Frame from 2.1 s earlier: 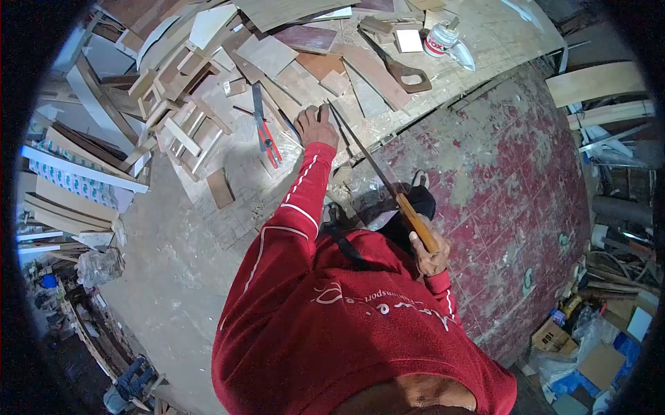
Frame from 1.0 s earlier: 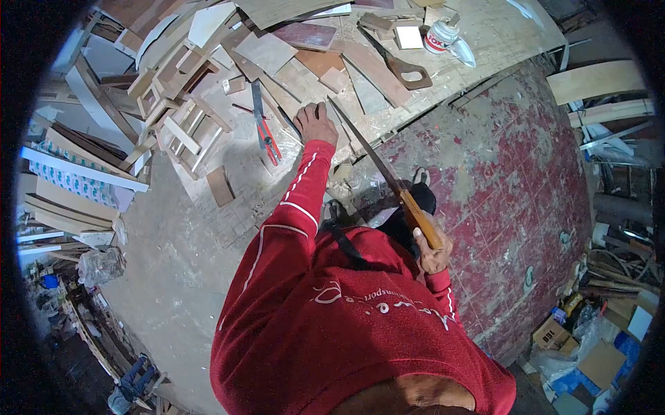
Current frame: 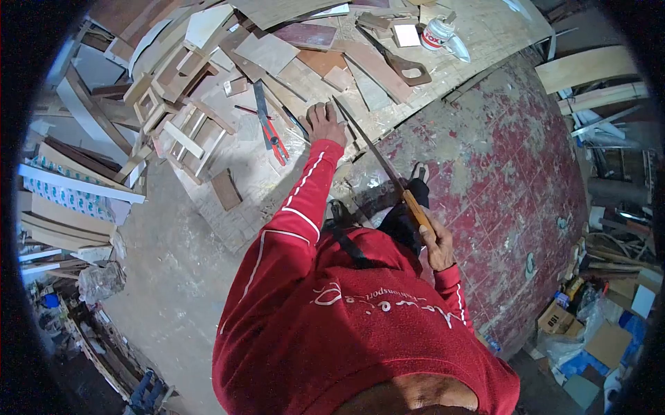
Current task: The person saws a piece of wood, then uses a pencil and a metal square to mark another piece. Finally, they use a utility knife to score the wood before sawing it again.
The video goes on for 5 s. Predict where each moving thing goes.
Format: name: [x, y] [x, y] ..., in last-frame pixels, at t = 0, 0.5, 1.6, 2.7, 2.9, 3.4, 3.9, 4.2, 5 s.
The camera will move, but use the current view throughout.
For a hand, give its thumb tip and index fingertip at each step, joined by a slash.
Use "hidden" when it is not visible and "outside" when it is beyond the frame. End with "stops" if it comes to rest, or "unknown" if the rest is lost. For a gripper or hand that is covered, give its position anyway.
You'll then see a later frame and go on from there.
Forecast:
hand saw with orange wooden handle: [391, 174] [387, 178] [392, 170] [390, 164] [390, 164] [392, 169] [376, 148] [385, 157] [380, 155]
right hand: [423, 228]/[423, 210] [417, 229]/[417, 213] [419, 216]/[422, 197] [419, 203]/[419, 189] [419, 206]/[419, 190] [423, 210]/[423, 196] [408, 189]/[407, 177] [419, 199]/[418, 185] [409, 194]/[407, 184]

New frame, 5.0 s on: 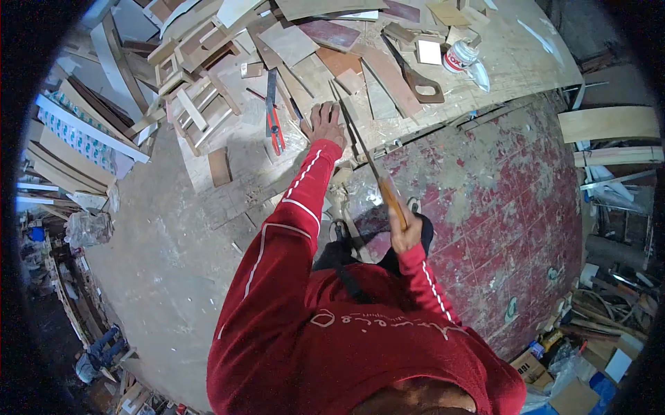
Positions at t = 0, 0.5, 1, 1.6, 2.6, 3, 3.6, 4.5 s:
hand saw with orange wooden handle: [372, 164] [381, 181] [372, 162] [377, 172] [375, 169] [378, 172] [376, 169] [377, 175]
right hand: [393, 209]/[394, 199] [406, 233]/[408, 218] [393, 210]/[397, 198] [401, 221]/[403, 209] [394, 214]/[395, 205] [398, 217]/[400, 206] [395, 215]/[399, 204] [398, 224]/[401, 210]

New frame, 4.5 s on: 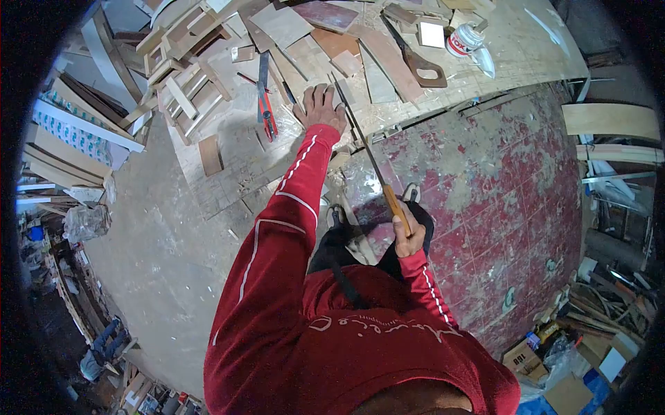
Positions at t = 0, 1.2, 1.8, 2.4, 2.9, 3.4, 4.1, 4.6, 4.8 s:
hand saw with orange wooden handle: [374, 163] [369, 149] [373, 159] [372, 160] [368, 148] [373, 150] [379, 160] [380, 165] [380, 165]
right hand: [396, 215]/[400, 200] [397, 201]/[398, 189] [397, 214]/[400, 198] [393, 212]/[394, 200] [391, 203]/[395, 190] [398, 205]/[401, 191] [403, 213]/[406, 200] [404, 219]/[408, 206] [404, 219]/[407, 206]

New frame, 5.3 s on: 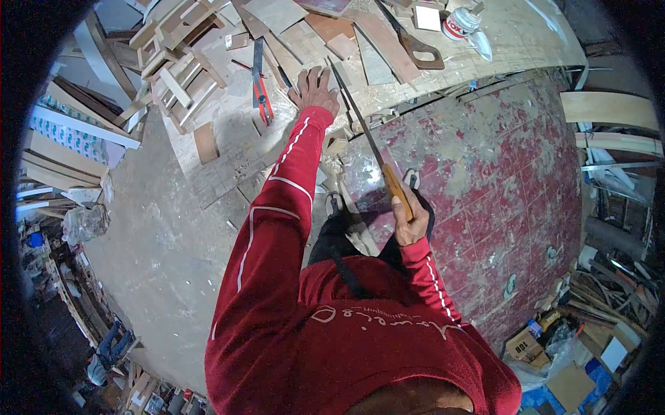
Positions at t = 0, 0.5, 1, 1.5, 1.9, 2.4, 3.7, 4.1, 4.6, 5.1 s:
hand saw with orange wooden handle: [374, 146] [371, 143] [371, 141] [364, 125] [369, 138] [374, 142] [365, 126] [376, 146] [372, 135] [377, 149]
right hand: [398, 199]/[403, 183] [395, 195]/[399, 179] [395, 193]/[399, 178] [391, 176]/[392, 164] [395, 192]/[397, 179] [399, 194]/[402, 178] [392, 181]/[393, 170] [400, 198]/[403, 184] [396, 184]/[398, 173] [403, 201]/[406, 185]

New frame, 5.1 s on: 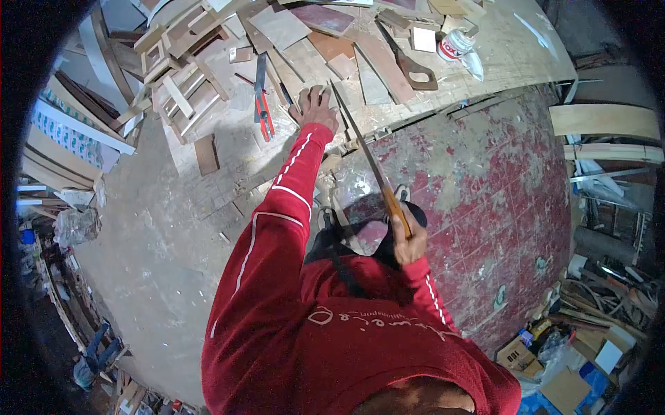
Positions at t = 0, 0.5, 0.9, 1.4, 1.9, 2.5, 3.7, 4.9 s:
hand saw with orange wooden handle: [374, 167] [371, 154] [370, 153] [373, 157] [373, 161] [369, 153] [377, 165] [381, 179]
right hand: [397, 216]/[401, 201] [388, 209]/[395, 188] [391, 211]/[393, 187] [398, 216]/[401, 192] [396, 225]/[396, 199] [392, 215]/[392, 192] [397, 224]/[400, 200] [401, 238]/[404, 212]

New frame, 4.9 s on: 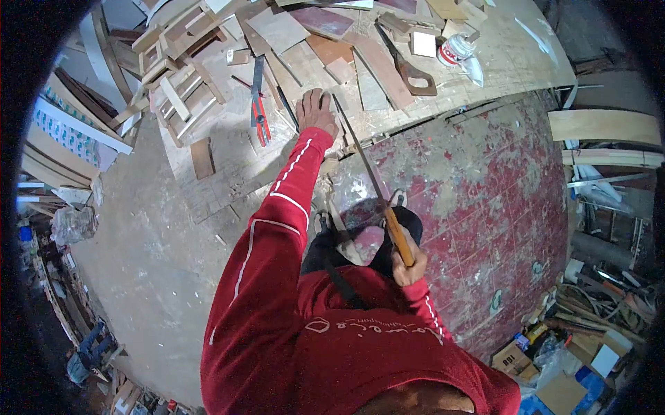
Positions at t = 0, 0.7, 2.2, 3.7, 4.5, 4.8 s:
hand saw with orange wooden handle: [377, 187] [379, 184] [366, 161] [370, 174] [362, 158] [365, 170]
right hand: [396, 246]/[400, 220] [400, 243]/[404, 217] [387, 222]/[390, 195] [392, 232]/[396, 208] [381, 216]/[384, 195] [383, 231]/[388, 206]

